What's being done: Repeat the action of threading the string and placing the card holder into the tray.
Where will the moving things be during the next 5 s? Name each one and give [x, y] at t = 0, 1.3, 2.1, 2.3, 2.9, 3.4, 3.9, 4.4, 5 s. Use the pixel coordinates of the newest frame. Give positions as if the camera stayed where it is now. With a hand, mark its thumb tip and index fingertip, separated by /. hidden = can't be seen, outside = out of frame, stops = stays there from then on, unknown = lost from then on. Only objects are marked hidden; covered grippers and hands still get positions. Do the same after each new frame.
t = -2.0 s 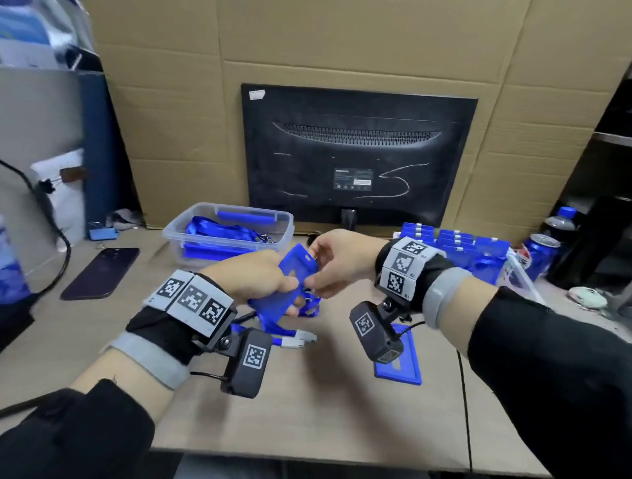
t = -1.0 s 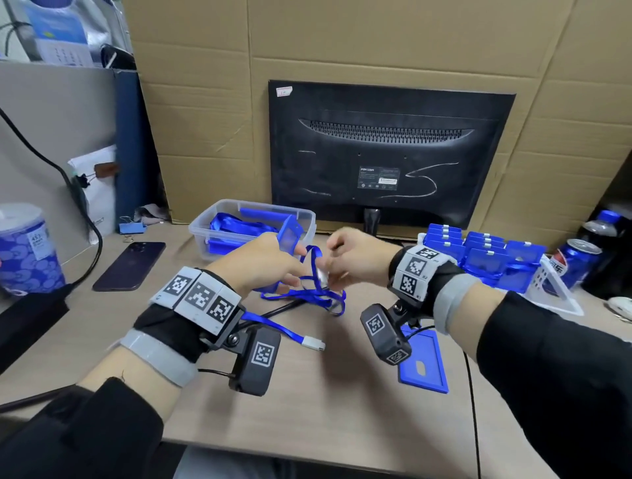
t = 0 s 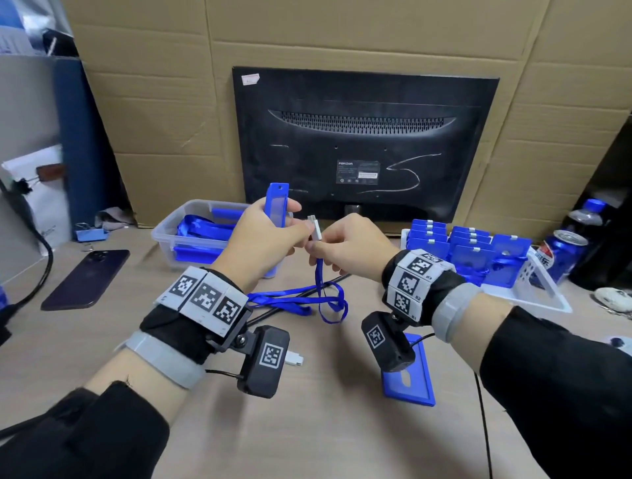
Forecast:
blue card holder: [275, 215] [257, 213] [274, 227] [285, 244] [295, 261] [289, 264] [284, 265] [294, 242] [292, 273]
blue lanyard with white clip: [323, 293] [320, 288] [332, 283] [339, 279] [335, 277] [332, 278] [329, 278] [342, 287] [342, 290]
left hand: [309, 221]/[298, 207] [289, 221]/[282, 205] [308, 225]/[305, 221] [304, 234]/[311, 237] [313, 261]/[318, 256] [308, 263]/[310, 259] [304, 265]/[302, 261] [305, 234]/[311, 237] [293, 276]/[306, 268]
right hand: [309, 241]/[314, 264] [303, 232]/[292, 223] [310, 223]/[309, 226] [321, 208]/[327, 214] [310, 219]/[312, 222] [307, 222]/[306, 231] [305, 232]/[301, 230] [324, 215]/[316, 232] [300, 224]/[310, 250]

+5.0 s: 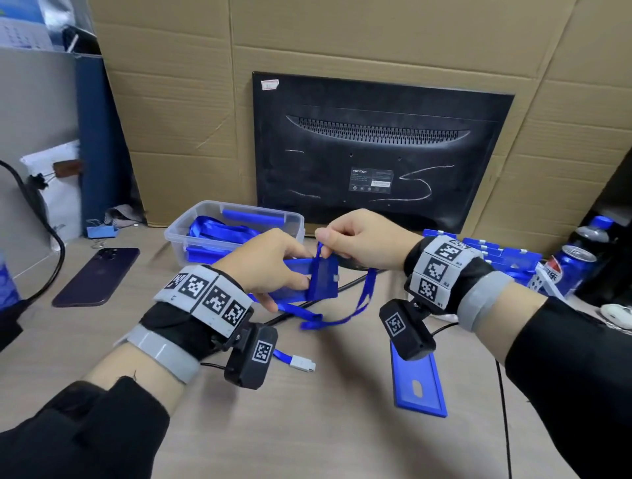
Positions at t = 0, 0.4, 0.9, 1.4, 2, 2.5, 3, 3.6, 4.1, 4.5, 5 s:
blue card holder: [308, 279] [320, 245] [310, 289] [311, 248] [307, 269] [311, 265] [316, 261] [364, 258] [419, 253] [479, 253] [512, 256]
blue lanyard with white clip: [360, 298] [382, 301] [314, 285] [319, 246] [315, 264] [320, 259] [325, 256] [371, 251] [423, 247] [478, 248] [513, 250]
left hand: [309, 282]/[322, 275] [322, 250]/[324, 254] [308, 294]/[288, 284] [308, 255]/[308, 260] [306, 274]/[295, 277] [325, 257]/[304, 271] [332, 254]/[311, 263] [384, 254]/[359, 256] [414, 253]/[416, 254] [450, 263]/[454, 231] [480, 267]/[493, 230]
right hand: [318, 230]/[327, 257] [336, 257]/[347, 272] [313, 248]/[323, 275] [334, 267]/[339, 290] [325, 262]/[335, 244] [331, 243]/[332, 229] [335, 251]/[342, 249] [377, 246]/[380, 243] [427, 248]/[429, 242] [483, 254]/[499, 231] [531, 248]/[542, 231]

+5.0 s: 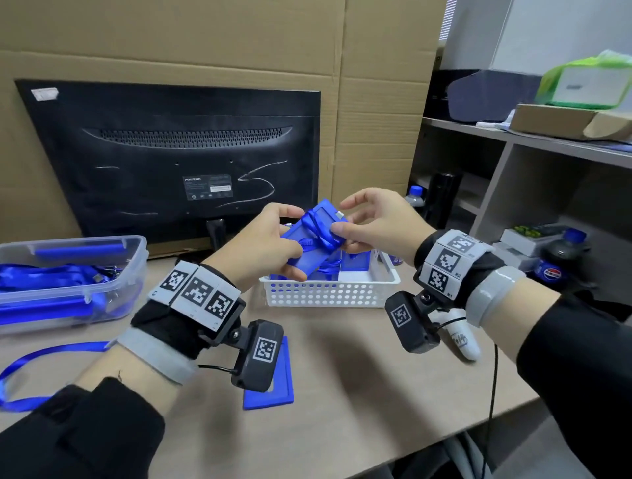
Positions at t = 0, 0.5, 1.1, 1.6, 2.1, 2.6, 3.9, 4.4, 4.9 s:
blue card holder: [315, 238] [341, 226] [361, 246] [358, 250] stops
blue card holder: [273, 377] [273, 377] [273, 377] [273, 377] [273, 377] [273, 377] [51, 316] [55, 271] [128, 223]
blue lanyard with white clip: [318, 232] [344, 221] [362, 244] [358, 248] stops
blue lanyard with white clip: [25, 365] [25, 365] [25, 365] [25, 365] [25, 365] [25, 365] [25, 365] [64, 350] [157, 290]
left hand: [295, 253]/[302, 217] [322, 231]/[303, 213] [292, 217]/[269, 229] [287, 219]/[269, 234] [288, 217]/[269, 233] [282, 214]/[259, 230] [29, 330]/[59, 319] [73, 288]/[77, 274] [151, 239]/[147, 216]
right hand: [333, 227]/[343, 210] [362, 210]/[365, 202] [376, 236]/[373, 224] [367, 241]/[364, 231] [370, 240]/[368, 227] [354, 208]/[365, 206] [101, 380]/[118, 354] [110, 325]/[113, 321] [158, 237]/[165, 224]

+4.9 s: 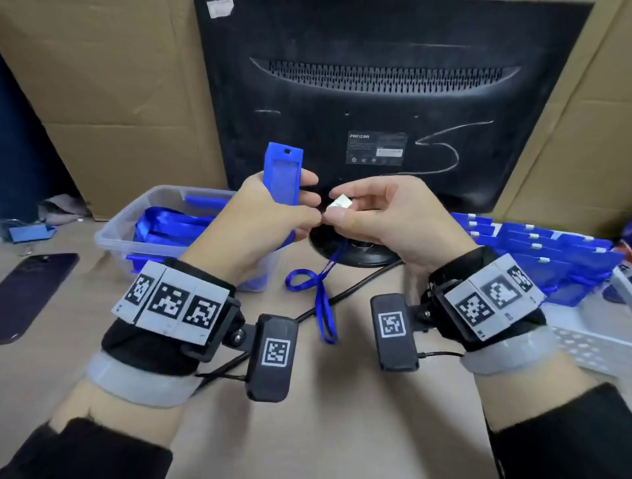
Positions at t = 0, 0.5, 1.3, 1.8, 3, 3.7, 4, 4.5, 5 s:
blue card holder: [282, 186] [286, 201] [292, 205] [288, 196] [289, 203] [308, 238] [306, 240] [313, 253] [312, 250]
blue lanyard with white clip: [319, 284] [320, 294] [325, 297] [326, 294] [327, 294] [355, 287] stops
left hand: [318, 215]/[315, 183] [323, 222]/[320, 201] [324, 226]/[327, 209] [326, 214]/[325, 196] [315, 228]/[319, 211] [334, 232]/[339, 230] [333, 233]/[337, 232] [341, 251]/[340, 249] [340, 245]/[341, 243]
right hand: [329, 214]/[334, 197] [339, 210]/[336, 228] [332, 238]/[323, 230] [338, 226]/[324, 227] [337, 231]/[333, 220] [350, 207]/[356, 211] [352, 215]/[373, 208] [347, 215]/[346, 211] [352, 221]/[345, 209]

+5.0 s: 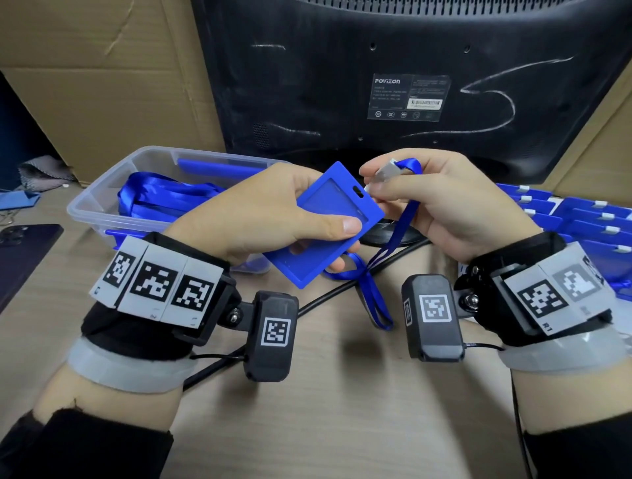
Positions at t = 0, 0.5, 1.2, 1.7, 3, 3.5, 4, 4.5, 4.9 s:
blue card holder: [323, 225] [320, 229] [323, 239] [311, 239] [317, 158] [309, 295] [323, 302] [242, 207] [311, 327]
blue lanyard with white clip: [373, 265] [372, 272] [372, 276] [368, 273] [373, 269] [311, 279] [350, 288] [282, 322] [295, 295]
left hand: [358, 224]/[359, 222] [353, 226]/[353, 225] [358, 256]/[349, 245] [353, 253]/[342, 243] [332, 174]/[327, 145] [277, 309]/[302, 296] [303, 345]/[305, 316] [229, 236]/[207, 217] [266, 336]/[269, 314]
right hand: [374, 192]/[365, 176] [370, 189]/[362, 174] [363, 202]/[352, 202] [353, 225]/[344, 199] [358, 200]/[352, 228] [330, 196]/[357, 260] [340, 276]/[383, 301] [328, 320]/[354, 409] [340, 166]/[411, 251]

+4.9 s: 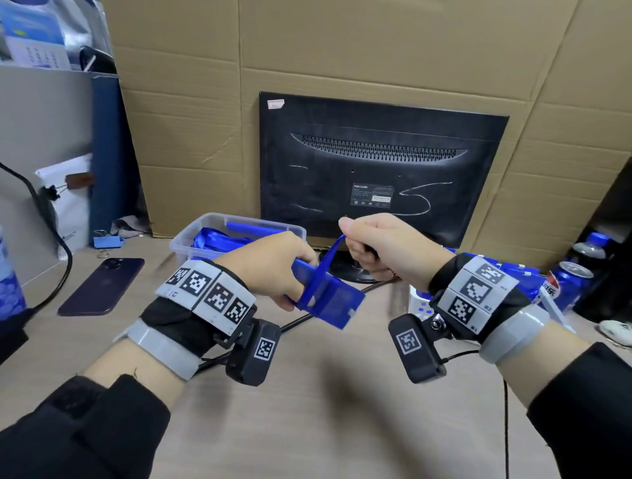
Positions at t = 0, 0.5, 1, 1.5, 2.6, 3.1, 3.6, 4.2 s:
blue card holder: [326, 294] [356, 288] [312, 243] [336, 255] [379, 257] [464, 255] [536, 266] [567, 285]
blue lanyard with white clip: [324, 269] [345, 285] [315, 245] [336, 254] [384, 257] [464, 253] [540, 266] [567, 286]
left hand: [304, 299]/[306, 288] [330, 286]/[337, 285] [296, 253]/[302, 247] [330, 266]/[318, 261] [392, 266]/[371, 254] [447, 257]/[454, 248] [507, 270]/[518, 246] [503, 253]/[476, 242]
right hand: [342, 221]/[367, 248] [353, 281]/[367, 293] [353, 262]/[343, 262] [351, 249]/[354, 242] [386, 258]/[395, 253] [477, 254]/[473, 246] [562, 266]/[562, 254] [590, 271]/[581, 258]

